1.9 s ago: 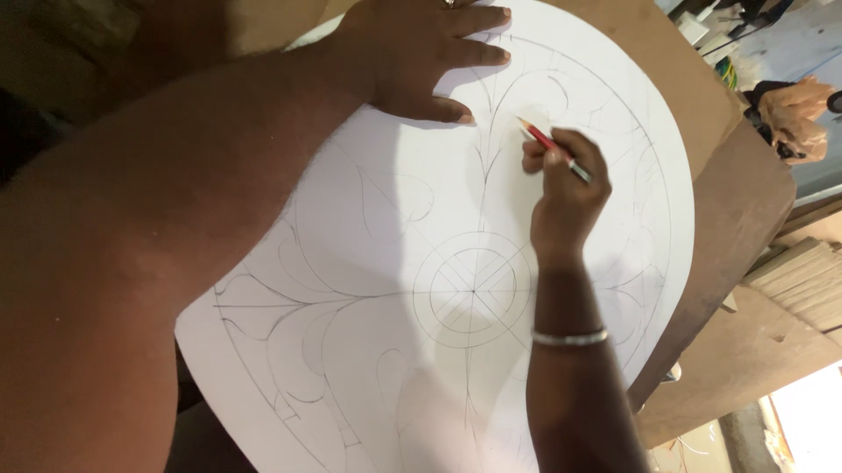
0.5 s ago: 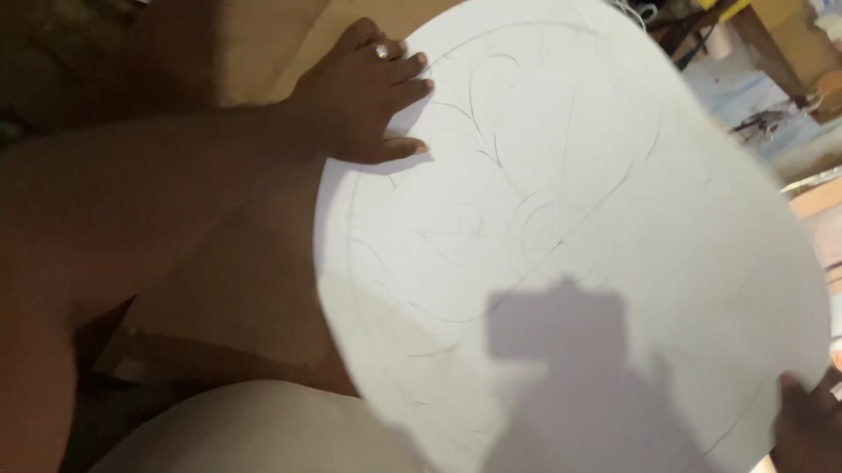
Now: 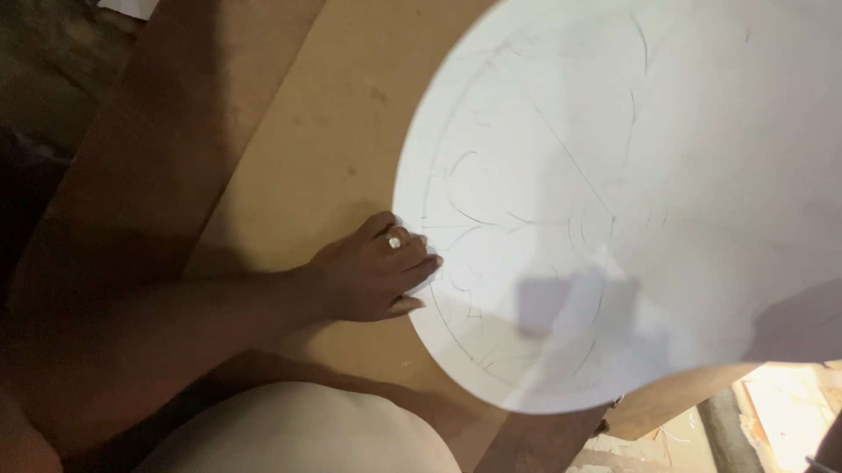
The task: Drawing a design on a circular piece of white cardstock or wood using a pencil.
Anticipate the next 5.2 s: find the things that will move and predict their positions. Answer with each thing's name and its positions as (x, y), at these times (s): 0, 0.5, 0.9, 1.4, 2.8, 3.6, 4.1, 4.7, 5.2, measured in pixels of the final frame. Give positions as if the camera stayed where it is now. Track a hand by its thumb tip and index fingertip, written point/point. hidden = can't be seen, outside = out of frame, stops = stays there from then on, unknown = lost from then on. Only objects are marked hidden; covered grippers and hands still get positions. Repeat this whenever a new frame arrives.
round white paper sheet with design: (612, 217) (598, 206) (608, 214) (602, 221) (587, 224) stops
red and black pencil: hidden (839, 230) (749, 278) (495, 290) (473, 296) (472, 295) (475, 290) (479, 284) (483, 278)
left hand: (419, 304)/(435, 254) (415, 253)/(443, 178) (419, 249)/(445, 172) (418, 251)/(444, 174) (411, 251)/(440, 172) (409, 251)/(438, 172) stops

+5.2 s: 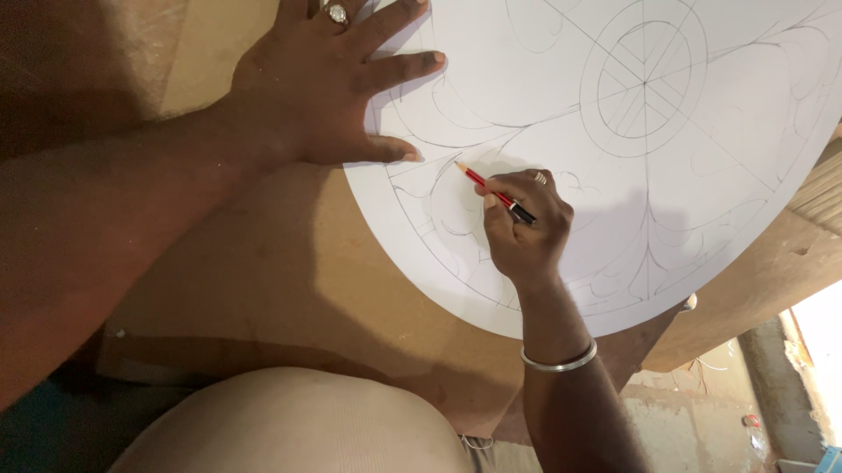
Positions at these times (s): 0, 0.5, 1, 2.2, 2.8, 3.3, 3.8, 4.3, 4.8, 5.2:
red and black pencil: (495, 192) (501, 186) (505, 186) (485, 202) (478, 211) (479, 212) (505, 185) (534, 183) (570, 171) (567, 168)
right hand: (493, 193)/(491, 187) (500, 188)/(497, 178) (503, 186)/(502, 177) (480, 200)/(479, 198) (471, 210)/(472, 208) (471, 210)/(473, 208) (500, 184)/(500, 179) (531, 185)/(533, 176) (557, 186)/(557, 167) (552, 184)/(557, 161)

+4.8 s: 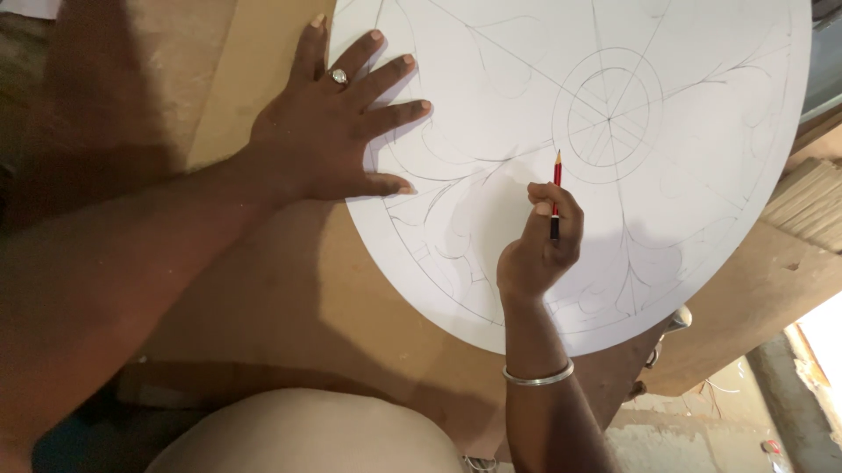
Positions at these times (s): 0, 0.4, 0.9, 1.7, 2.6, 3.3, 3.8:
red and black pencil: (556, 192) (554, 189) (543, 189) (519, 215) (385, 264) (399, 276) (413, 274)
large brown drawing board: (191, 112) (191, 112) (191, 112) (191, 112) (191, 112) (223, 101) (210, 162)
left hand: (406, 197)/(423, 107) (407, 195)/(421, 101) (408, 195)/(424, 102) (406, 191)/(427, 111) (319, 193)/(307, 141) (47, 232)/(66, 213) (7, 215)/(49, 195)
right hand: (545, 206)/(544, 189) (540, 204)/(543, 183) (532, 203)/(533, 183) (510, 228)/(506, 211) (380, 297)/(375, 280) (392, 292)/(387, 277) (411, 298)/(408, 291)

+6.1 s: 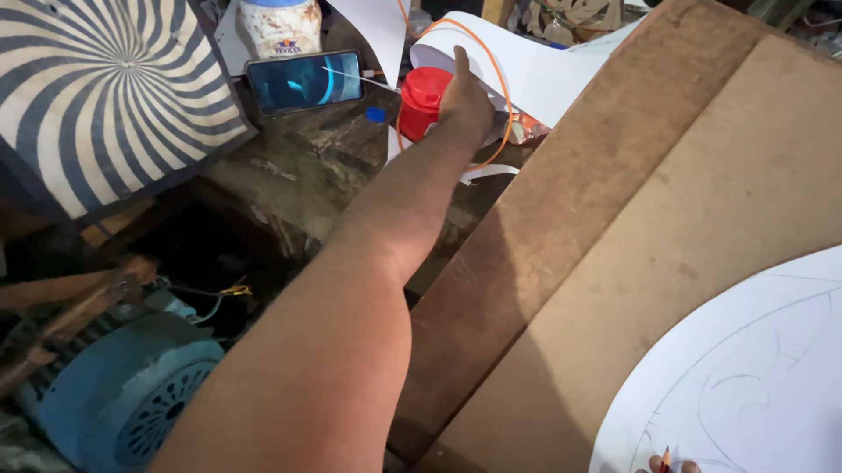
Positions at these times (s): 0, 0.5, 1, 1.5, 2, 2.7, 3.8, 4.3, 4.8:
red and black pencil: hidden hidden (647, 457) (653, 444) (616, 439) (645, 470) hidden hidden hidden
large brown drawing board: (612, 230) (612, 230) (612, 230) (588, 248) (539, 271) (493, 318) stops
left hand: (469, 126)/(469, 113) (478, 114)/(470, 114) (381, 297)/(391, 312) (412, 312)/(408, 311) (399, 307)/(394, 308) outside (568, 459)/(609, 389) (573, 455)/(609, 379) (635, 459)/(645, 364)

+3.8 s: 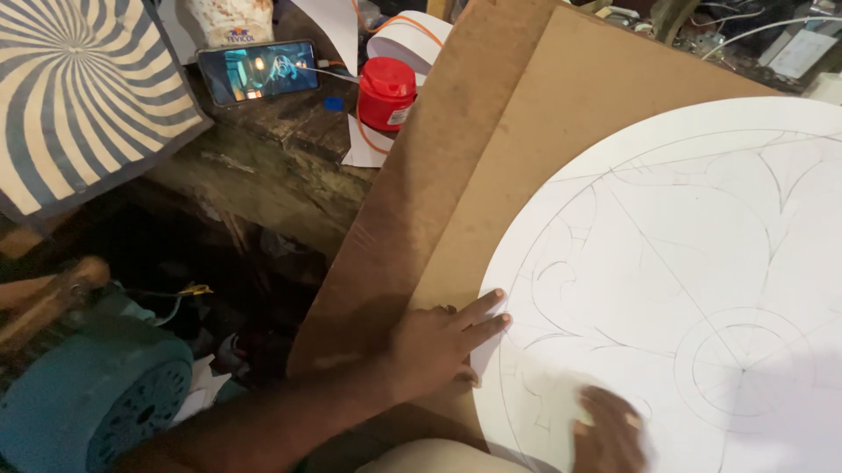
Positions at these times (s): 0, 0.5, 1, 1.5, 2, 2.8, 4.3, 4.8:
small white eraser: hidden hidden hidden (646, 336) (635, 331) (635, 292) (626, 297) (626, 296)
left hand: (473, 384)/(506, 318) (477, 380)/(506, 310) (528, 376)/(537, 293) (562, 385)/(564, 297) (561, 374)/(558, 292) stops

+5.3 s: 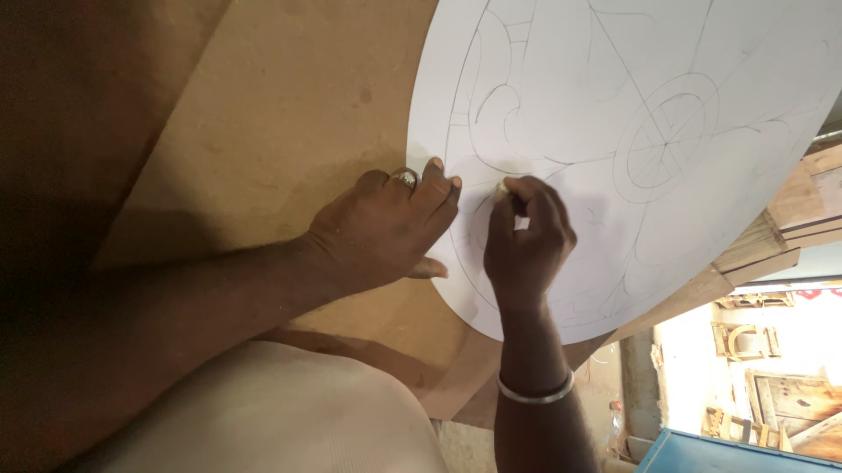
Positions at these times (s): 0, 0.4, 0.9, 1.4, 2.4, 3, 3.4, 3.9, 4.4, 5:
small white eraser: (503, 188) (498, 191) (490, 198) (492, 194) (509, 188) (521, 181) (516, 183) (501, 194) (483, 207) (495, 198)
right hand: (507, 192)/(506, 184) (503, 196)/(502, 191) (498, 203)/(498, 195) (498, 200)/(501, 194) (514, 192)/(516, 184) (522, 188)/(525, 182) (519, 191)/(522, 182) (502, 199)/(505, 195) (491, 210)/(493, 205) (499, 202)/(502, 197)

